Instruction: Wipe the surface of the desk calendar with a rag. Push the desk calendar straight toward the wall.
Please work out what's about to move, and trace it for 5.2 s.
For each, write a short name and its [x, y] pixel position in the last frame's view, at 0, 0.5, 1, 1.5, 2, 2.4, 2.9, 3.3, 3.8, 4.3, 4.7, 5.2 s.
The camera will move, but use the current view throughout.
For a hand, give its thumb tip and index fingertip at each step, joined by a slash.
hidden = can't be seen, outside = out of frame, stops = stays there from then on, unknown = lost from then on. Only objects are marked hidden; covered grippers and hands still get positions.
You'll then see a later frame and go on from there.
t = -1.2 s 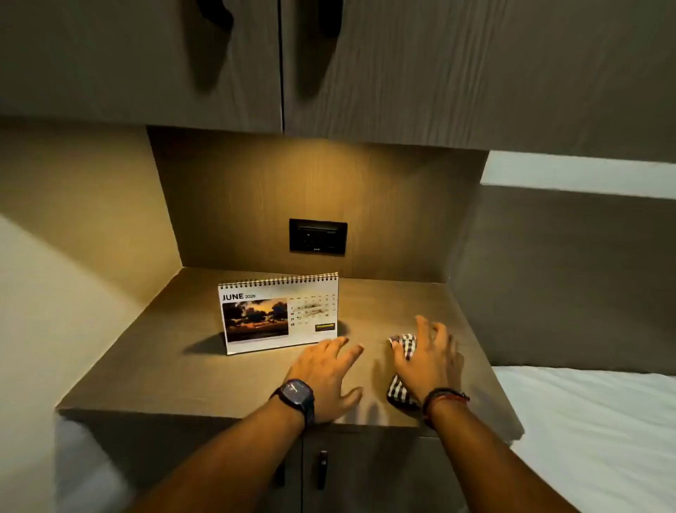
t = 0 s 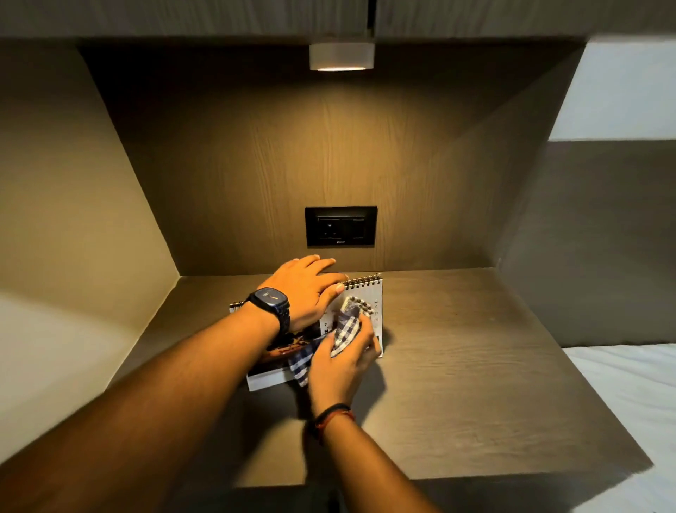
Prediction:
checkered rag: [332, 338] [315, 346] [310, 363] [331, 351] [321, 351] [316, 354] [336, 346] [333, 345] [412, 335] [495, 377] [497, 379] [517, 387]
left hand: [340, 283]/[346, 273] [339, 287]/[347, 268] [340, 286]/[348, 268] [339, 285]/[347, 266] [340, 288]/[346, 267] [339, 290]/[345, 265] [340, 289]/[346, 264] [342, 292]/[346, 264] [360, 293]/[348, 231] [470, 410]/[452, 350] [474, 414]/[446, 353] [284, 311]/[217, 293]
right hand: [330, 339]/[357, 314] [320, 354]/[336, 319] [321, 370]/[330, 331] [338, 357]/[356, 322] [328, 360]/[345, 323] [323, 362]/[338, 323] [343, 356]/[360, 324] [341, 354]/[357, 321] [419, 340]/[417, 301] [509, 376]/[493, 342] [477, 368]/[502, 331] [359, 289]/[393, 271]

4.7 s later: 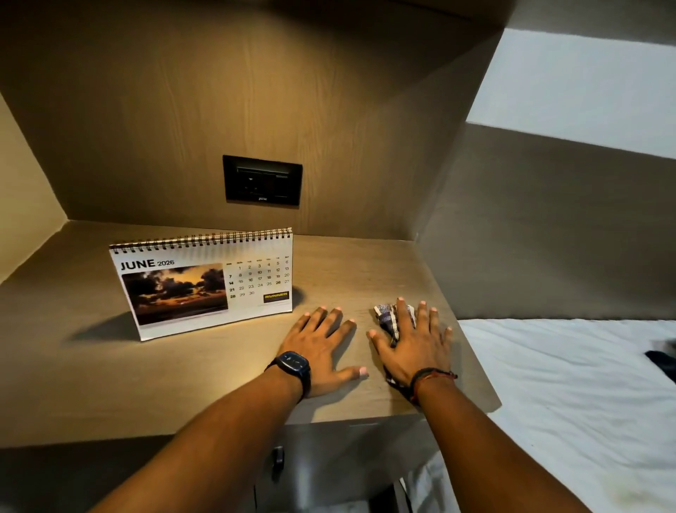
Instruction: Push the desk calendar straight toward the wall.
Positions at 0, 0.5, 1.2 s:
checkered rag: [392, 336] [408, 344] [408, 344]
spiral-bound desk calendar: [207, 283] [207, 283] [193, 257]
left hand: [366, 367]/[352, 314] [174, 257]/[89, 230] [151, 225]/[132, 235]
right hand: [376, 327]/[404, 296] [265, 242]/[306, 229] [234, 231]/[279, 227]

